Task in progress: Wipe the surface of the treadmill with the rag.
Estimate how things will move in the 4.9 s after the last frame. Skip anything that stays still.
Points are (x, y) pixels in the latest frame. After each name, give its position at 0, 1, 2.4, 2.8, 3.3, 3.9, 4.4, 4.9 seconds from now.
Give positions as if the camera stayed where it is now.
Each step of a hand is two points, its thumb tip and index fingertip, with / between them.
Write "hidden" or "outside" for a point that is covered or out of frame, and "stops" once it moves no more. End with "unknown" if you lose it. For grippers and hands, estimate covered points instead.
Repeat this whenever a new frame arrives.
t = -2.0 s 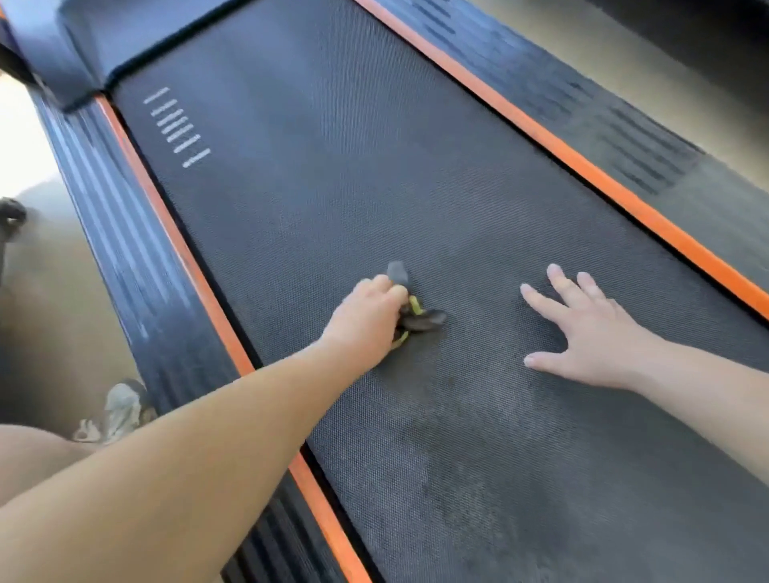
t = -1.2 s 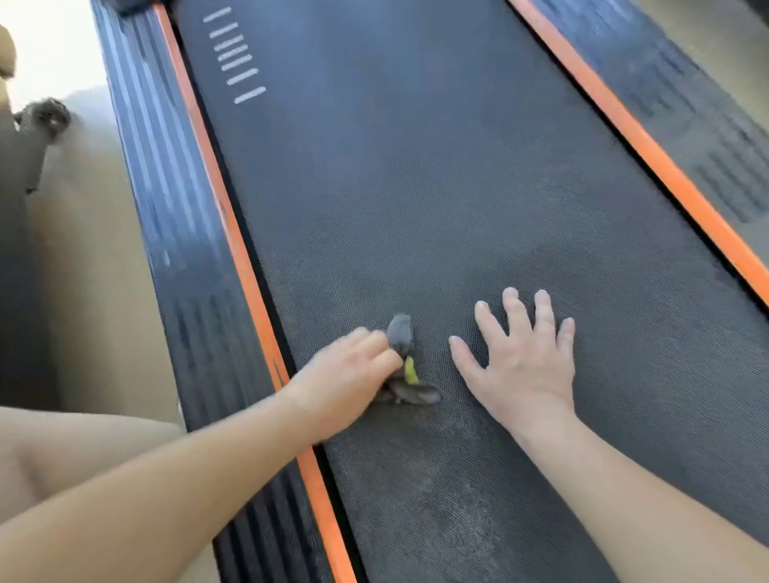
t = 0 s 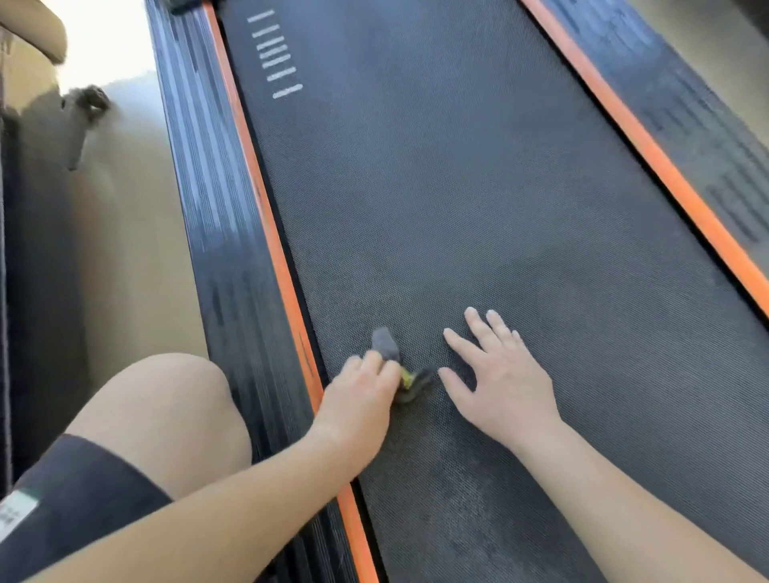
gray and yellow-green rag: (400, 370) (378, 339) (433, 402) (455, 383) (468, 457) (435, 355) (443, 351) (481, 388)
left hand: (379, 405)/(393, 387) (362, 344)/(359, 347) (418, 401)/(416, 396) (434, 388)/(434, 379) (445, 458)/(448, 448) (426, 348)/(423, 336) (432, 339)/(433, 308) (467, 378)/(464, 373)
right hand: (442, 368)/(449, 330) (439, 372)/(445, 327) (496, 361)/(513, 326) (516, 387)/(531, 353) (511, 380)/(527, 350) (514, 382)/(526, 349) (534, 396)/(547, 361) (563, 416)/(565, 378)

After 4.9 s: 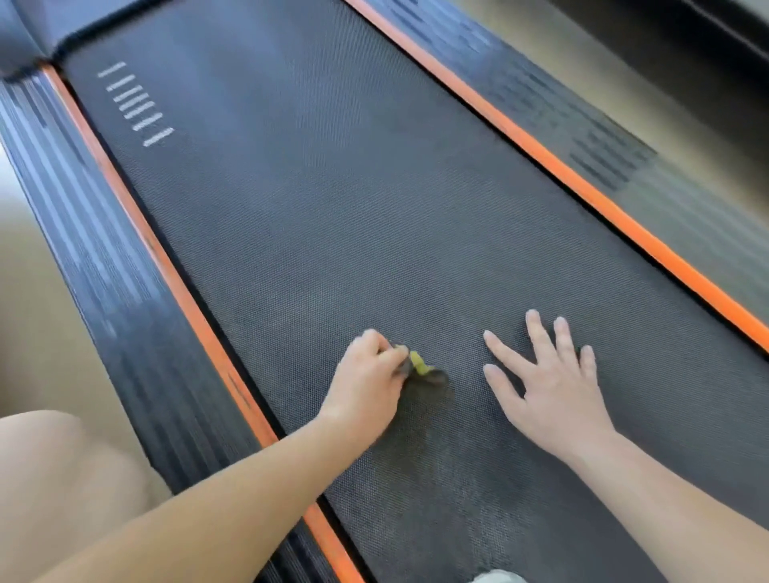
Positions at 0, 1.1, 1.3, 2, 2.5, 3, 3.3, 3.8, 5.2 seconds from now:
gray and yellow-green rag: (418, 367) (419, 335) (466, 400) (480, 387) (477, 321) (517, 259) (420, 341) (451, 315) (540, 273)
left hand: (402, 361)/(400, 358) (412, 342)/(410, 345) (465, 404)/(454, 381) (428, 325)/(426, 335) (382, 308)/(357, 261) (355, 311)/(335, 271) (349, 317)/(336, 274) (352, 310)/(336, 271) (421, 327)/(384, 268)
right hand: (491, 366)/(487, 333) (489, 367)/(489, 334) (488, 366)/(487, 344) (508, 374)/(520, 376) (438, 367)/(430, 331) (472, 261)/(477, 238) (397, 388)/(381, 358) (441, 346)/(427, 318) (511, 300)/(504, 269)

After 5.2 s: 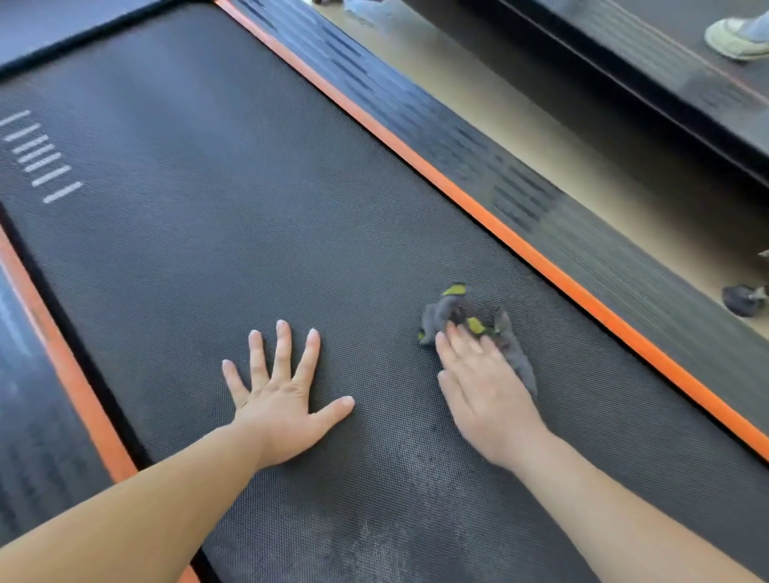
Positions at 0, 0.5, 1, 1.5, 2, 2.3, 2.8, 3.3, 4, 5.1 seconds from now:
gray and yellow-green rag: (475, 334) (488, 341) (544, 319) (421, 394) (432, 387) (531, 338) (496, 322) (404, 375) (379, 417) (414, 495)
left hand: (353, 401)/(314, 333) (352, 401)/(313, 333) (350, 392)/(314, 332) (312, 398)/(285, 337) (308, 447)/(276, 379) (310, 449)/(278, 379) (310, 451)/(278, 378) (274, 459)/(256, 398) (270, 454)/(258, 394) outside/(259, 557)
right hand: (445, 367)/(441, 328) (457, 381)/(453, 343) (526, 355)/(545, 334) (435, 448)/(409, 416) (413, 437)/(401, 395) (490, 360)/(500, 333) (460, 362)/(467, 326) (368, 434)/(373, 383) (360, 469)/(366, 416) outside/(371, 515)

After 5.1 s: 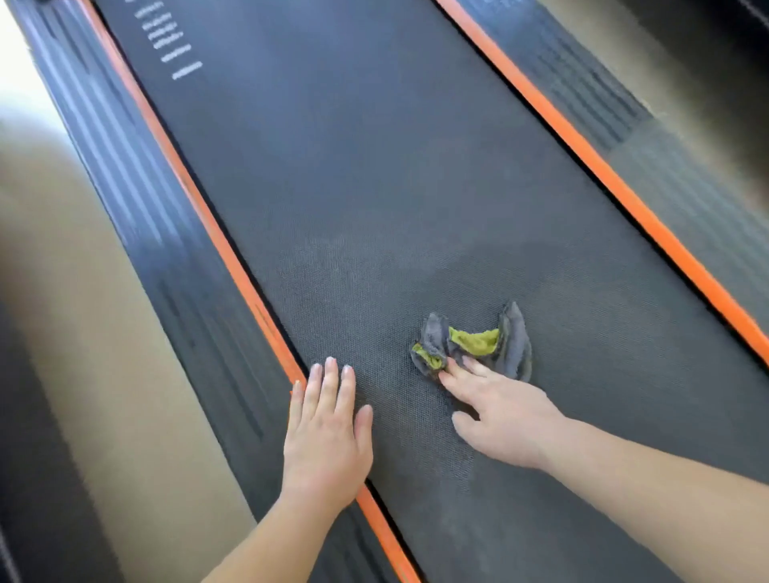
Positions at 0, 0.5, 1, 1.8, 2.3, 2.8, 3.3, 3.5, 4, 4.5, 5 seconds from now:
gray and yellow-green rag: (472, 345) (435, 294) (416, 317) (438, 418) (366, 358) (363, 339) (360, 326) (371, 383) (374, 322) (413, 374) (438, 269)
left hand: (363, 408)/(344, 374) (360, 425)/(344, 385) (358, 425)/(341, 384) (352, 466)/(316, 416) (327, 459)/(287, 419) (331, 461)/(292, 417) stops
right hand: (451, 405)/(434, 357) (413, 345)/(400, 305) (390, 360)/(380, 320) (415, 482)/(396, 411) (355, 400)/(331, 370) (330, 373)/(311, 348) (335, 350)/(323, 316) (362, 417)/(338, 388) (363, 348)/(350, 312) (423, 355)/(417, 354) (403, 303)/(407, 258)

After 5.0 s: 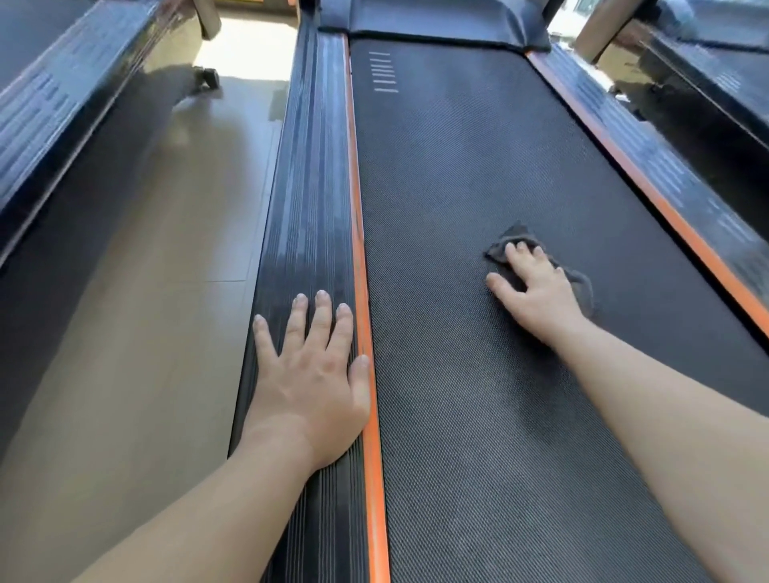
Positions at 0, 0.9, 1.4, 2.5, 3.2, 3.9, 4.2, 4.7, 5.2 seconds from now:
gray and yellow-green rag: (537, 262) (542, 263) (459, 276) (459, 284) (456, 314) (463, 319) (447, 376) (455, 379) (457, 390)
right hand: (488, 279)/(506, 248) (538, 274)/(541, 249) (433, 317)/(437, 272) (430, 304)/(420, 286) (430, 340)/(416, 318) (421, 328)/(410, 304) (425, 417)/(402, 379) (441, 416)/(417, 379) (453, 425)/(427, 393)

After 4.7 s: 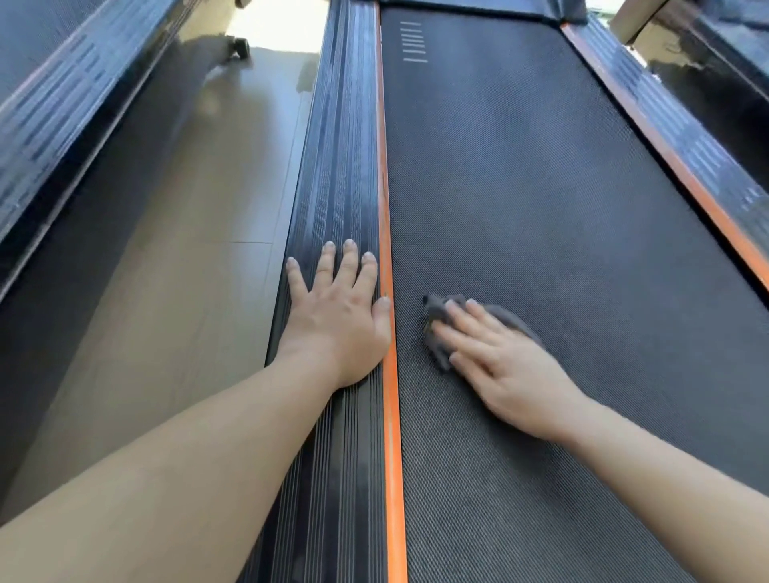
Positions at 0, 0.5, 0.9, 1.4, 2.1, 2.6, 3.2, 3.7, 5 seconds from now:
gray and yellow-green rag: (470, 325) (471, 335) (459, 388) (483, 385) (548, 459) (614, 505) (564, 395) (559, 325) (514, 480)
left hand: (383, 293)/(369, 249) (382, 294)/(368, 249) (383, 296)/(368, 254) (420, 408)/(464, 353) (511, 475)/(534, 365) (647, 512)/(619, 466) (591, 441)/(576, 373) (553, 337)/(563, 294) outside/(496, 462)
right hand: (455, 356)/(433, 326) (465, 364)/(442, 338) (464, 424)/(444, 402) (503, 438)/(476, 416) (563, 413)/(526, 412) (667, 400)/(651, 380) (645, 400)/(664, 366) (645, 394)/(665, 360) (640, 400)/(655, 368)

